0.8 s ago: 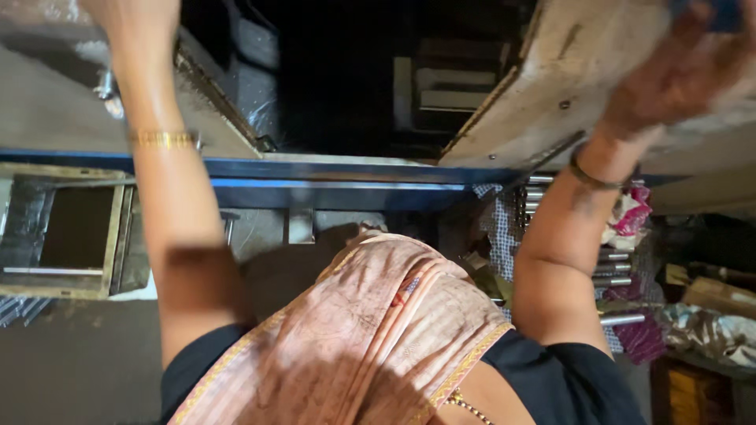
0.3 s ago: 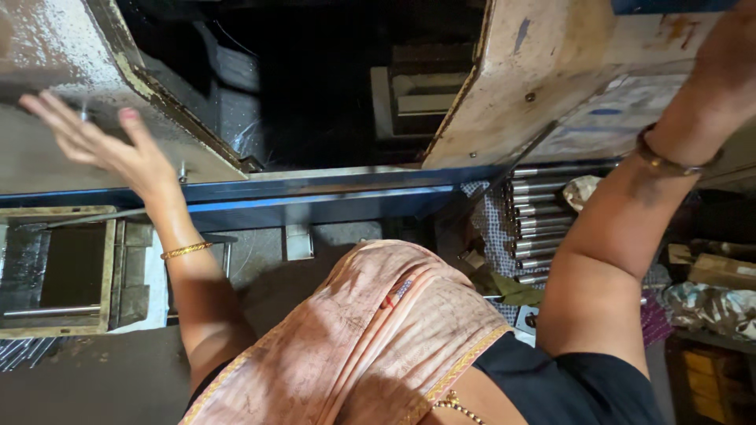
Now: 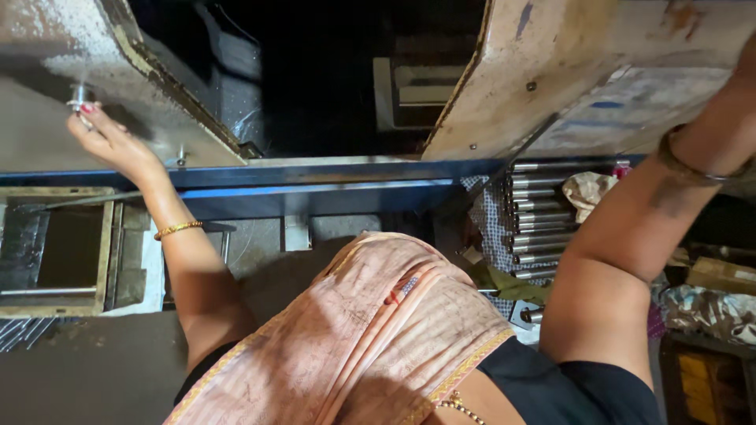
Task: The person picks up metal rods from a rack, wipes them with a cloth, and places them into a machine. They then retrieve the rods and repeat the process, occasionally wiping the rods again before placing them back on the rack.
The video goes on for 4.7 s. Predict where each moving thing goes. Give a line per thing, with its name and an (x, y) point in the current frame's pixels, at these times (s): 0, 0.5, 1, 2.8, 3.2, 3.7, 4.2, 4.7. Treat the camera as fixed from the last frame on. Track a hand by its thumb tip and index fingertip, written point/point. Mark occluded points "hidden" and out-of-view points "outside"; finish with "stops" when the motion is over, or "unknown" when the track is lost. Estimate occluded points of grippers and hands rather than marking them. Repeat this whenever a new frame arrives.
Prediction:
beige sliding machine door with metal handle: (77, 89) (74, 114) (164, 83) (279, 116) stops
cream and pink cloth rag: (592, 191) (592, 191) (592, 191) (592, 191) (592, 191) (592, 191) (592, 191) (604, 202)
left hand: (80, 102)/(86, 99) (108, 100)/(123, 113) (241, 129)/(244, 128) (364, 196)/(364, 169) (299, 329)/(299, 326) (354, 305)/(356, 298) (471, 266)/(474, 257) (520, 284)/(524, 274)

